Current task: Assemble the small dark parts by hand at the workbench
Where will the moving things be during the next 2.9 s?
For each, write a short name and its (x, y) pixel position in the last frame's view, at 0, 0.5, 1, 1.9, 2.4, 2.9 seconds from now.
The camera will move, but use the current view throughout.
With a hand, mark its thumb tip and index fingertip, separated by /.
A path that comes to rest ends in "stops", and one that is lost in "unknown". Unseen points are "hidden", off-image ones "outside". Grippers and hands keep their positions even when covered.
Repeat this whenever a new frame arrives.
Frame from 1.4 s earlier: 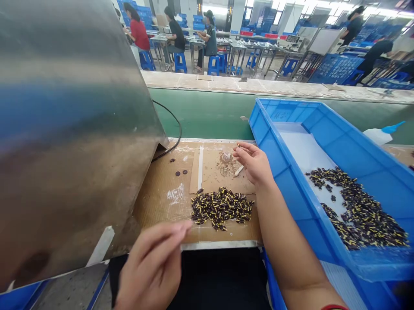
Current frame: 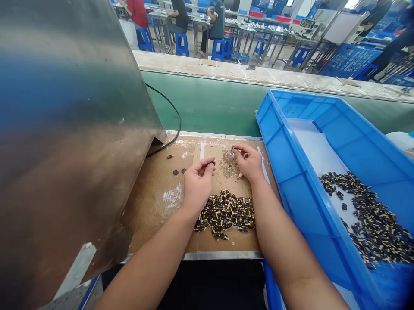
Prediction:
small dark round disc: (213, 164) (213, 162) (214, 161) (216, 164) (218, 166) (221, 167)
small black and yellow part: (232, 149) (239, 142) (243, 151) (230, 170) (225, 170) (224, 169)
left hand: (214, 164)/(214, 158) (214, 163)/(212, 156) (215, 163)/(213, 158) (216, 166)/(213, 165) (218, 168)/(215, 166) (221, 169)/(217, 167)
right hand: (235, 150)/(232, 147) (242, 145)/(240, 141) (243, 154)/(244, 152) (232, 172)/(233, 169) (227, 178)/(227, 168) (228, 176)/(225, 168)

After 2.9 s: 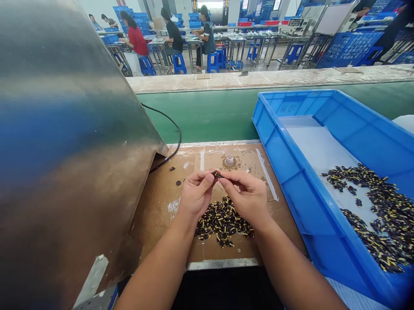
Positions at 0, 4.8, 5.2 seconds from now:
left hand: (214, 176)/(212, 174) (192, 265)/(202, 263) (215, 171)/(214, 168)
right hand: (222, 182)/(219, 174) (234, 153)/(230, 151) (234, 154)/(229, 152)

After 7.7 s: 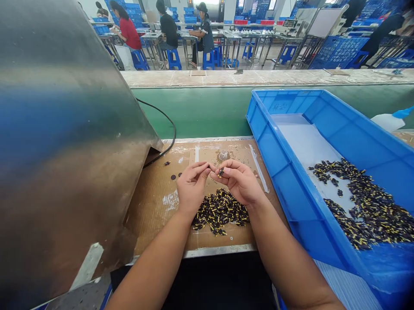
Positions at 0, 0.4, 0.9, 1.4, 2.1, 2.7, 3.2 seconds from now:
small black and yellow part: (221, 171) (219, 169) (208, 170) (206, 171) (208, 170) stops
left hand: (210, 170)/(209, 166) (200, 166)/(202, 166) (200, 167)/(201, 167) (201, 168)/(202, 168) (204, 169)/(203, 168) (206, 171)/(207, 166) (207, 175)/(209, 169)
right hand: (224, 170)/(223, 170) (221, 169)/(219, 163) (211, 179)/(209, 168) (211, 177)/(207, 169) (213, 177)/(208, 172) stops

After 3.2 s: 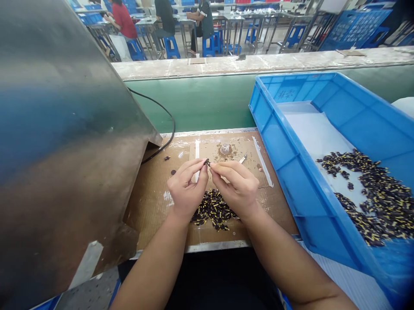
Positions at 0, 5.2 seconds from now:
right hand: (215, 173)/(209, 168) (236, 143)/(235, 140)

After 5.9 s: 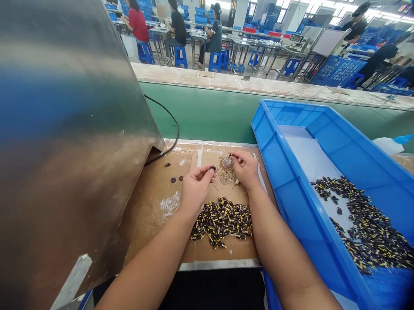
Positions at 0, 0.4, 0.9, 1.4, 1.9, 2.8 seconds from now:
small black and yellow part: (230, 156) (229, 155) (240, 146) (231, 170) (227, 176) (218, 174)
right hand: (233, 157)/(229, 154) (232, 156)/(228, 154) (240, 152)/(236, 148) (234, 168)/(234, 166) (230, 174)/(230, 173) (222, 180)/(219, 172)

